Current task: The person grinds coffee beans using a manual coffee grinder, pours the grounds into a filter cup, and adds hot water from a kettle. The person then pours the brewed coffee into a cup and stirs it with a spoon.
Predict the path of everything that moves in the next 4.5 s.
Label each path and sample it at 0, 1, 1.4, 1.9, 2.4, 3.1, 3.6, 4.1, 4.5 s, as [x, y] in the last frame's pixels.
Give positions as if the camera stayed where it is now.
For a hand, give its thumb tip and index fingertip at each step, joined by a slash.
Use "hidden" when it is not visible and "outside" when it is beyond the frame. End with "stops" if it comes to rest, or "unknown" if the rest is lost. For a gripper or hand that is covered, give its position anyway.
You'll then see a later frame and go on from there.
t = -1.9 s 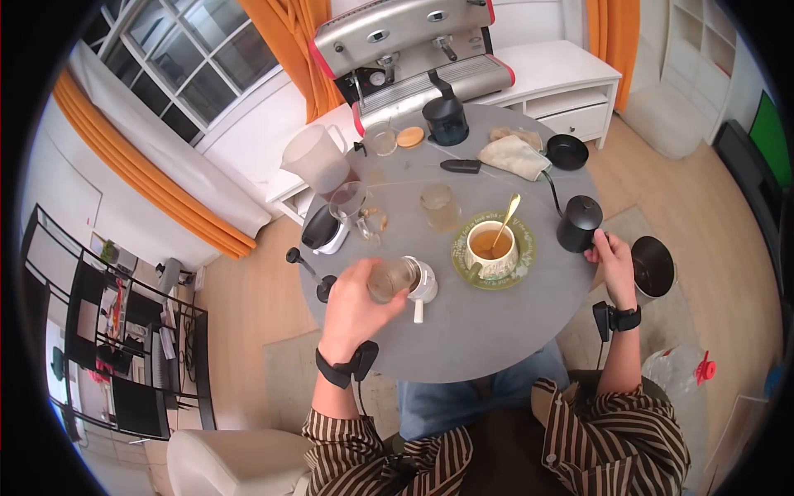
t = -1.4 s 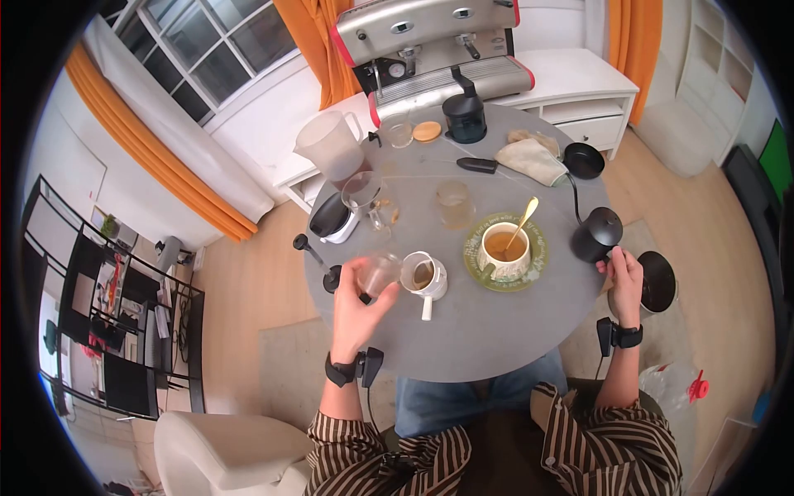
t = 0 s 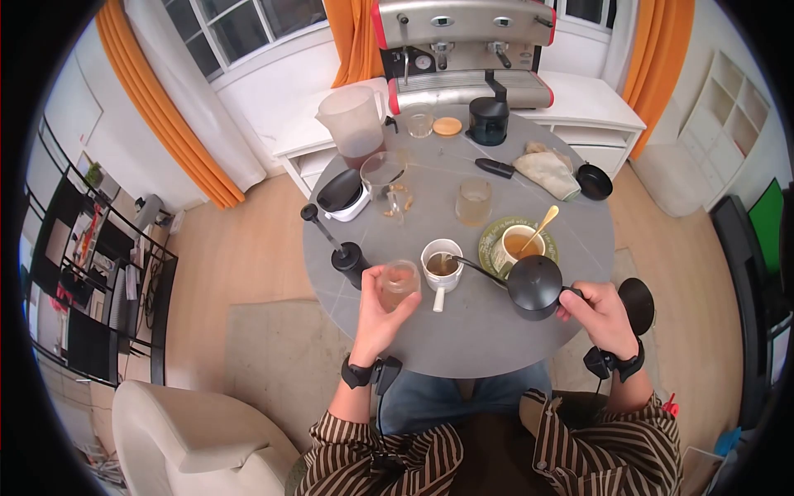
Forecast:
small clear glass jar: [398, 284] [393, 294] [394, 296] [394, 301] [392, 305] [359, 297] [358, 293] [360, 286] [360, 286]
black gooseneck kettle: [533, 288] [533, 287] [531, 288] [542, 277] [611, 250] [598, 244] stops
left hand: [417, 296]/[391, 269] [410, 306]/[385, 281] [411, 307]/[386, 283] [413, 313]/[387, 286] [411, 319]/[385, 290] [375, 304]/[349, 289] [373, 306]/[339, 286] [437, 292]/[413, 241] [440, 286]/[440, 224]
right hand: [564, 293]/[563, 312] [562, 292]/[562, 312] [561, 294]/[559, 315] [581, 288]/[563, 308] [633, 263]/[625, 287] [616, 252]/[609, 272] [619, 258]/[620, 257] [539, 303]/[543, 301] [461, 321]/[458, 307]

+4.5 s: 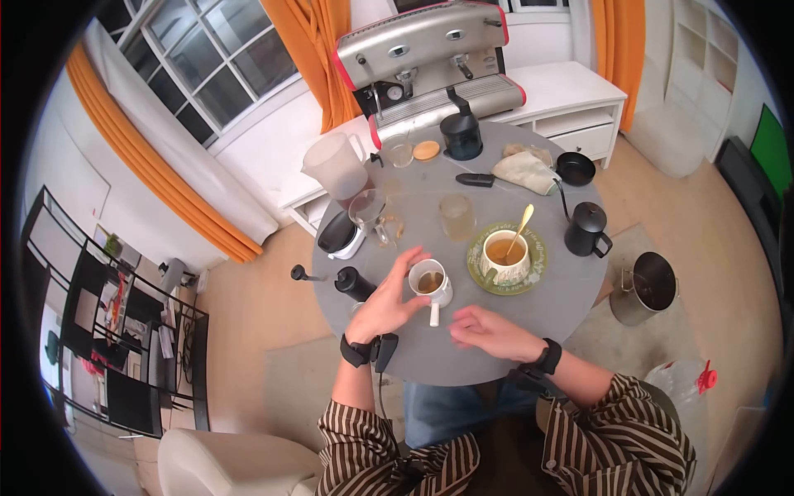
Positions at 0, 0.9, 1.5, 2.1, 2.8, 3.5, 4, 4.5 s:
white filter cup: [429, 280] [430, 284] [434, 288] [434, 287] [445, 194] stops
small white cup with straight handle: [438, 300] [445, 301] [448, 305] [449, 306] [456, 297] [470, 310] [518, 268] [531, 242]
left hand: [430, 302]/[418, 247] [439, 302]/[415, 255] [443, 303]/[420, 257] [443, 305]/[422, 256] [460, 205]/[429, 168] [464, 204]/[433, 170] [461, 253]/[455, 248] [492, 277]/[484, 274]
right hand: [455, 331]/[454, 318] [452, 306]/[445, 321] [455, 309]/[450, 324] [457, 309]/[450, 323] [473, 310]/[464, 327] [487, 325]/[479, 340] [538, 285]/[524, 302] [552, 256]/[540, 272]

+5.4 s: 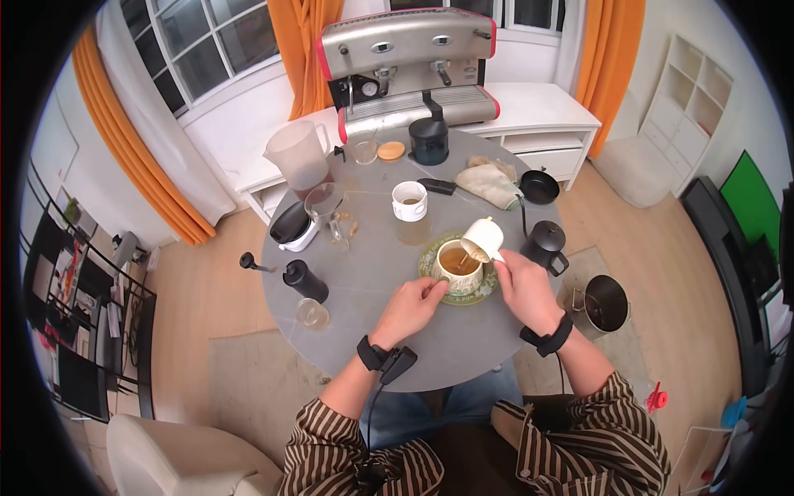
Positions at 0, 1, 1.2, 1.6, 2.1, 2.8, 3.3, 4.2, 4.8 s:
small white cup with straight handle: [483, 239] [378, 259] [368, 286] stops
green patterned coffee cup: [459, 265] [459, 265] hidden hidden hidden [460, 263] [453, 262] [442, 287] [437, 309]
gold spoon: [464, 259] [464, 259] [464, 259] [464, 259] [464, 259] [470, 248] [464, 249] [472, 280] [466, 298]
left hand: [444, 284]/[438, 291] [444, 287]/[441, 291] [442, 290]/[441, 291] [444, 292]/[443, 288] [451, 290]/[449, 298] [443, 278]/[444, 299] [432, 276]/[438, 295] [412, 306]/[414, 330] [403, 329]/[404, 353]
right hand: [500, 263]/[501, 260] [404, 253]/[409, 268] [385, 269]/[395, 280] [379, 278]/[393, 290] [395, 292]/[408, 289] [477, 226]/[476, 220] [482, 236]/[483, 232] [492, 266]/[491, 258] [483, 277]/[483, 274]

